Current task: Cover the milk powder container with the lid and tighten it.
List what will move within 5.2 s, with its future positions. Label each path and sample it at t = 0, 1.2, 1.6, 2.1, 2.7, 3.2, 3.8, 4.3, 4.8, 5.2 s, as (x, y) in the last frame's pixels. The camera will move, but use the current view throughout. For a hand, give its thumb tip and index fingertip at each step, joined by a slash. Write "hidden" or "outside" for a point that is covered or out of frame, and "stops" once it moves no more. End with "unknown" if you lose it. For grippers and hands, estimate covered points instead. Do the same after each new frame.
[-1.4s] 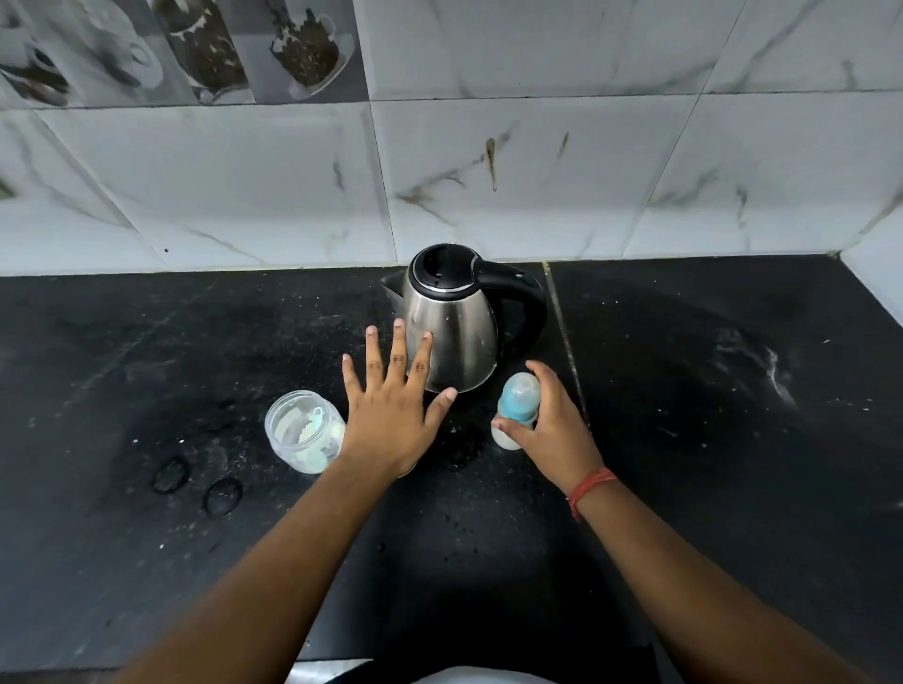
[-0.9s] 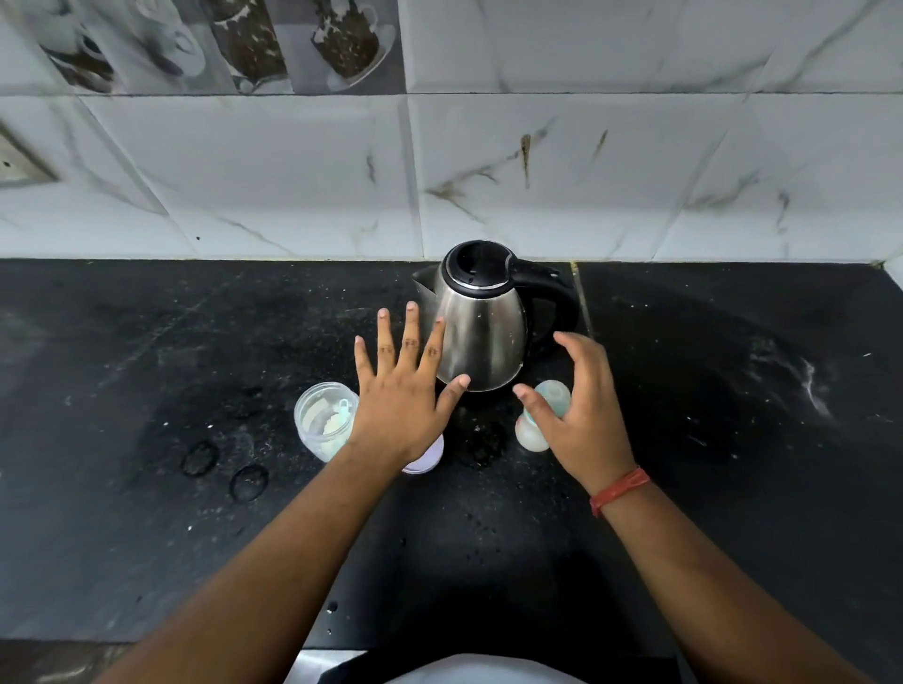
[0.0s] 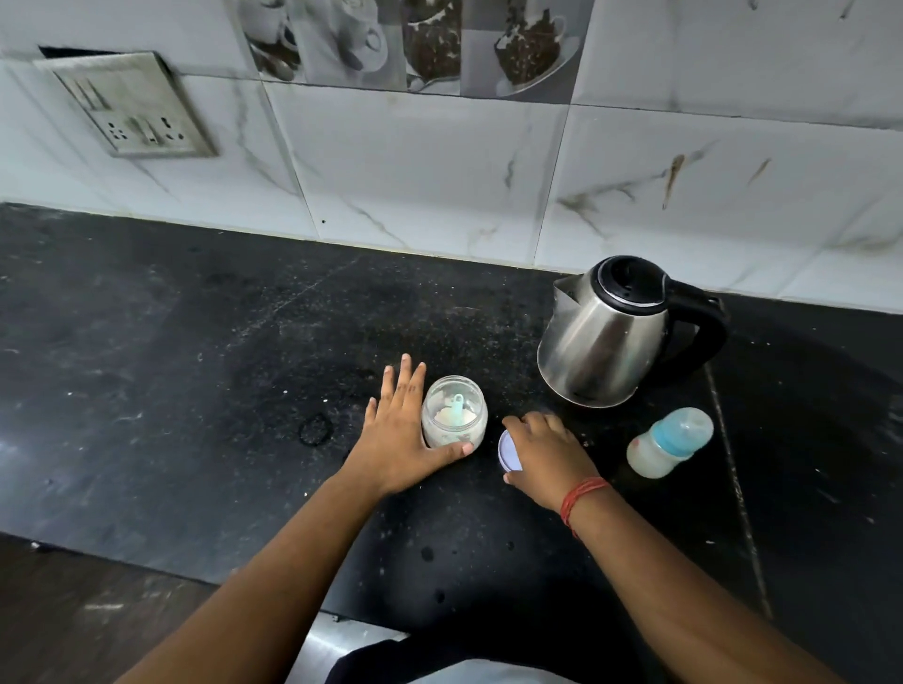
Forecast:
clear milk powder jar: (454, 415) (529, 393) (552, 397) (562, 396) (552, 392) (571, 372) (564, 389) (561, 390) (549, 352) (562, 363)
lavender jar lid: (514, 450) (578, 369) (590, 379) (599, 375) (588, 364) (600, 336) (607, 344) (604, 349) (592, 323) (604, 342)
left hand: (471, 444)/(417, 361) (559, 433)/(514, 350) (576, 432)/(559, 341) (585, 430)/(559, 340) (581, 430)/(556, 337) (609, 404)/(581, 328) (594, 408)/(574, 328) (592, 409)/(580, 332) (586, 390)/(542, 301) (599, 405)/(558, 310)
right hand: (503, 477)/(505, 419) (550, 404)/(592, 380) (564, 414)/(555, 336) (563, 377)/(609, 357) (558, 383)/(573, 320) (564, 337)/(573, 301) (570, 365)/(559, 302) (568, 376)/(560, 300) (584, 355)/(578, 272) (591, 327)/(604, 332)

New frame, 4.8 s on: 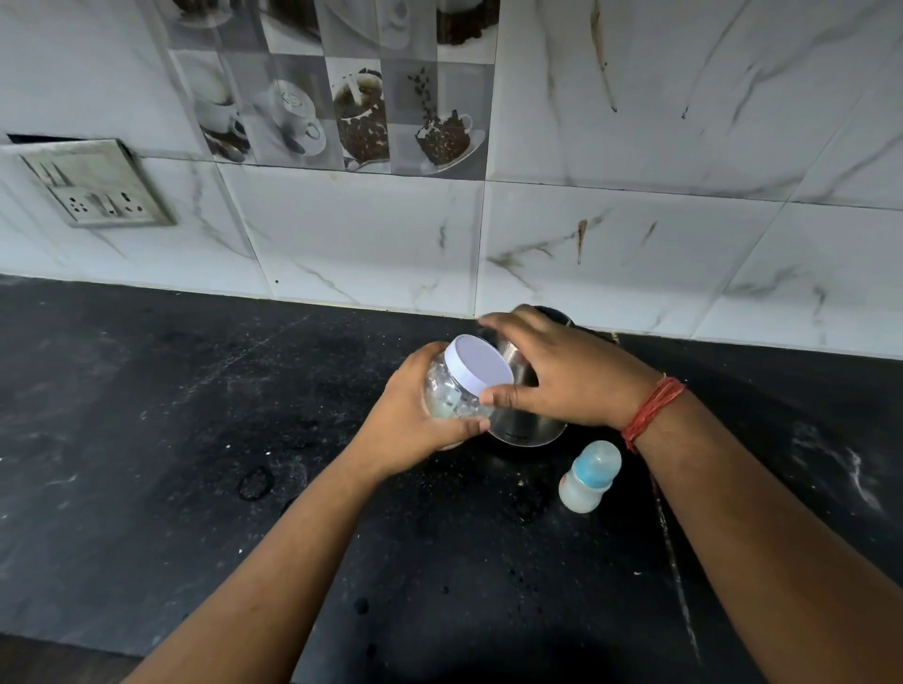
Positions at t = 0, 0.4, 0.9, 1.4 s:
clear milk powder jar: (457, 394) (469, 403) (471, 401) (472, 417)
lavender jar lid: (480, 365) (492, 382) (491, 371) (484, 376)
left hand: (489, 426)/(454, 348) (502, 440)/(468, 355) (501, 434)/(487, 362) (513, 433)/(483, 387)
right hand: (479, 394)/(477, 321) (476, 368)/(509, 373) (467, 382)/(482, 339) (458, 372)/(494, 362)

